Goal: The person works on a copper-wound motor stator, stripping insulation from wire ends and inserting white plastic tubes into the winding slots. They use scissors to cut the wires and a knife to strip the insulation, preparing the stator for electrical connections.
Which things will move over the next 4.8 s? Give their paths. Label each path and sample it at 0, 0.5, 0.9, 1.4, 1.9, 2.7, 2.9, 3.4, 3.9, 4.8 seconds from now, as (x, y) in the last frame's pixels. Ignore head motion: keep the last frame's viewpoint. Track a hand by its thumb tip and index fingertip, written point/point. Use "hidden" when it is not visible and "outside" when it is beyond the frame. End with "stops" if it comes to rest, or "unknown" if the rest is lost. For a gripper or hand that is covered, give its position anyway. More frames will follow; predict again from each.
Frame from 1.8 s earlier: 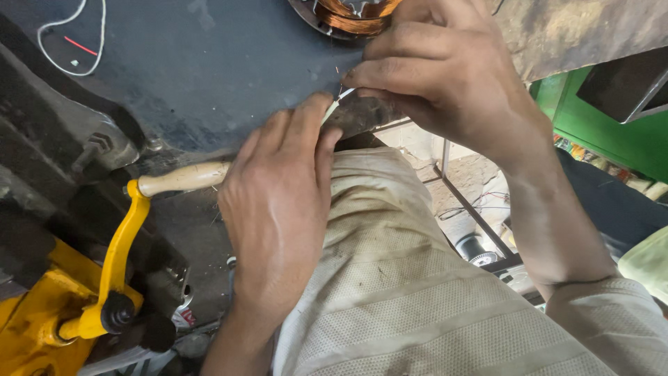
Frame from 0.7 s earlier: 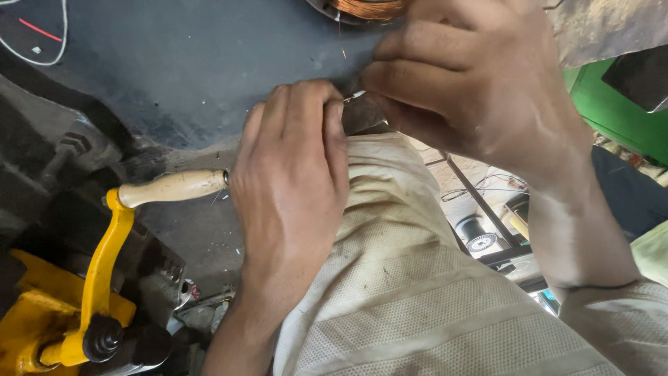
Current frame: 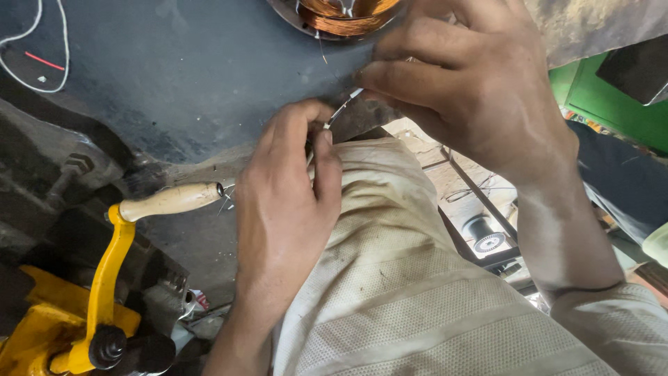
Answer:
short cream insulating tube: (326, 127) hidden hidden hidden (384, 148) (388, 153) (389, 154) hidden hidden (297, 152)
dark lead wire with white sleeve: (355, 94) (399, 47) (404, 64) (403, 72) (426, 80) (437, 78) (427, 83) (408, 80) (361, 96) (341, 117)
left hand: (323, 138)/(319, 120) (346, 138)/(340, 119) (342, 135)/(336, 121) (343, 136)/(341, 119) (350, 135)/(359, 96) (357, 103)/(358, 77) (358, 104)/(361, 82) (349, 139)/(341, 114) (322, 141)/(318, 131) (327, 144)/(290, 110)
right hand: (379, 109)/(380, 84) (375, 128)/(376, 106) (371, 126)/(371, 112) (379, 117)/(383, 88) (384, 122)/(380, 105) (394, 113)/(382, 108) (387, 121)/(377, 115) (376, 124)/(365, 120) (364, 140)/(343, 110) (369, 134)/(358, 103)

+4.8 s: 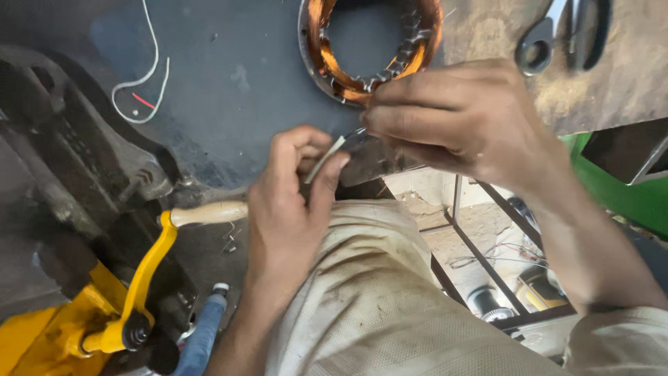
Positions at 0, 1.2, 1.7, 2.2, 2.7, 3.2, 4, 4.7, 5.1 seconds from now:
short cream insulating tube: (325, 160) (339, 125) (361, 113) (378, 113) (383, 104) (386, 104) (375, 104) (370, 91) (378, 104)
dark lead wire with white sleeve: (360, 131) (375, 108) (435, 86) (500, 62) hidden hidden hidden hidden (589, 67)
left hand: (348, 154)/(322, 129) (355, 130)/(335, 120) (365, 126)/(349, 114) (359, 132)/(349, 113) (372, 105)/(361, 96) (374, 119)/(375, 95) (374, 102)/(366, 86) (240, 211)/(231, 186) (197, 220)/(193, 212)
right hand: (380, 144)/(373, 119) (394, 115)/(401, 89) (385, 123)/(395, 94) (398, 127)/(405, 102) (413, 110)/(412, 94) (403, 109)/(408, 92) (392, 107)/(406, 87) (399, 84)/(406, 75) (395, 98)/(406, 81)

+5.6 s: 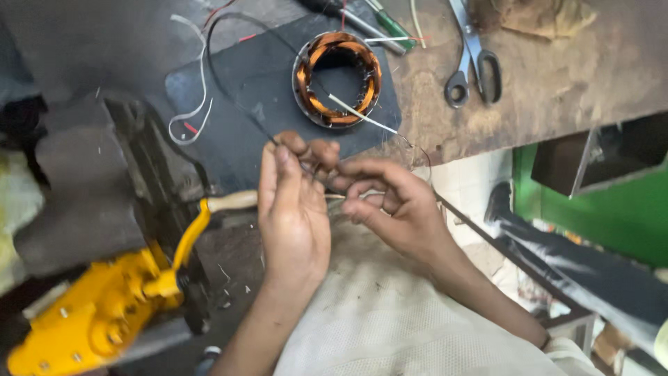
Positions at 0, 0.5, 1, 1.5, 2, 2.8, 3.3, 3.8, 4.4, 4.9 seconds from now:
black lead wire: (217, 75) (206, 114) (235, 97) (229, 90) (251, 91) (209, 102) (192, 118) (192, 127) (235, 124) (226, 130)
long cream insulating tube: hidden outside outside outside outside (352, 8) (340, 76) (311, 122) (283, 134) (304, 145)
green-handled screwdriver: (391, 25) (391, 25) outside (393, 27) stops
left hand: (281, 155)/(299, 149) (297, 202)/(302, 167) (284, 143)/(271, 126) (273, 136)/(258, 122) (267, 138)/(251, 125) (267, 131)/(250, 116) (284, 134)/(266, 126) (281, 152)/(244, 71) (273, 164)/(259, 143) (268, 186)/(276, 166)
right hand: (354, 204)/(349, 176) (358, 162)/(353, 147) outside outside outside (369, 13)/(365, 3) (347, 101)/(344, 84) (312, 146)/(305, 128) (339, 144)/(332, 110) (366, 141)/(367, 127)

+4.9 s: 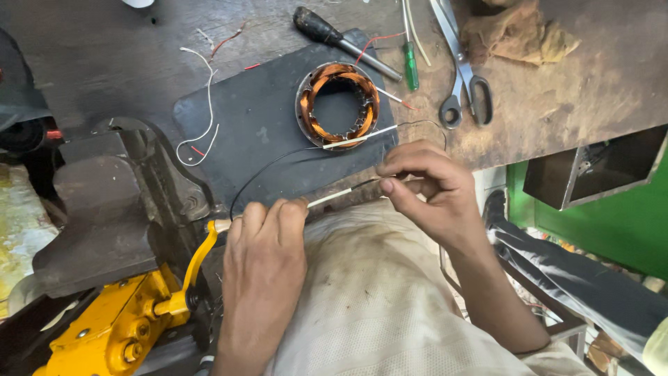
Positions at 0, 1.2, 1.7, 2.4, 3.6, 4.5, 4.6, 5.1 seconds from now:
black lead wire: (254, 178) (248, 176) (278, 137) (275, 129) (266, 150) (277, 139) (279, 130) (280, 133)
long cream insulating tube: (329, 197) hidden hidden (373, 156) hidden hidden hidden hidden
left hand: (292, 230)/(299, 211) (342, 220)/(338, 200) (353, 167)/(348, 159) (364, 145)/(359, 137) (376, 134)/(371, 127) (368, 134)/(371, 118) (364, 136)/(371, 118) (372, 130)/(372, 121)
right hand: (385, 188)/(386, 175) (414, 166)/(408, 143) (403, 147)/(406, 117) (371, 164)/(372, 151) (387, 161)/(383, 160) (387, 158)/(387, 153) (387, 143)/(388, 138) (389, 158)/(388, 148)

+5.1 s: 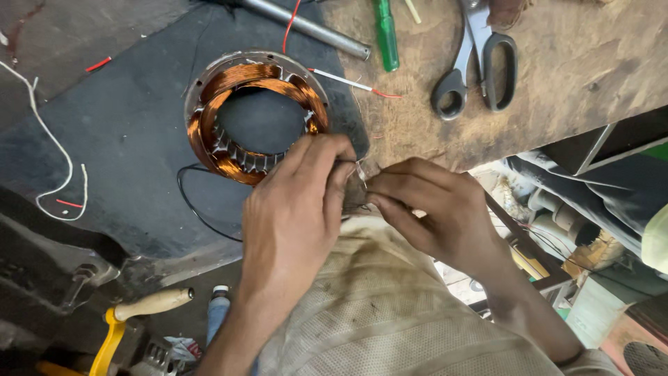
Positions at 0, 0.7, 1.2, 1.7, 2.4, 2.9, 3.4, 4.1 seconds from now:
black lead wire: (189, 205) (192, 208) (196, 206) (197, 203) (207, 197) stops
left hand: (345, 169)/(344, 154) (349, 173)/(347, 158) (350, 173)/(346, 156) (353, 171)/(350, 152) (355, 169)/(353, 152) (360, 168)/(352, 151) (359, 160)/(350, 148) (365, 162)/(360, 149)
right hand: (374, 200)/(373, 185) (366, 168)/(359, 160) (372, 169)/(375, 158) (364, 174)/(362, 159) (370, 164)/(380, 142) (375, 178)/(375, 157) (367, 188)/(368, 171) (375, 167)/(381, 144)

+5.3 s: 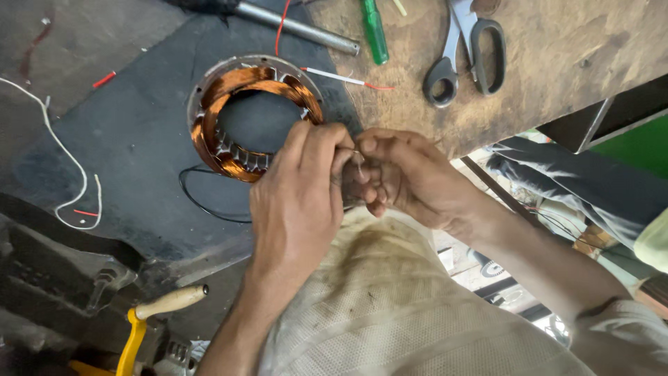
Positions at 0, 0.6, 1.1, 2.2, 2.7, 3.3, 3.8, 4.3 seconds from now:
black lead wire: (192, 202) (194, 200) (191, 200) (192, 207) (192, 207) (189, 204) (187, 209) (182, 216)
right hand: (367, 153)/(363, 148) (373, 169)/(372, 170) (380, 148)/(376, 135) (362, 157)/(365, 147) (360, 152)/(367, 150) (381, 155)/(374, 168) (361, 160)/(359, 156) (374, 163)/(369, 164)

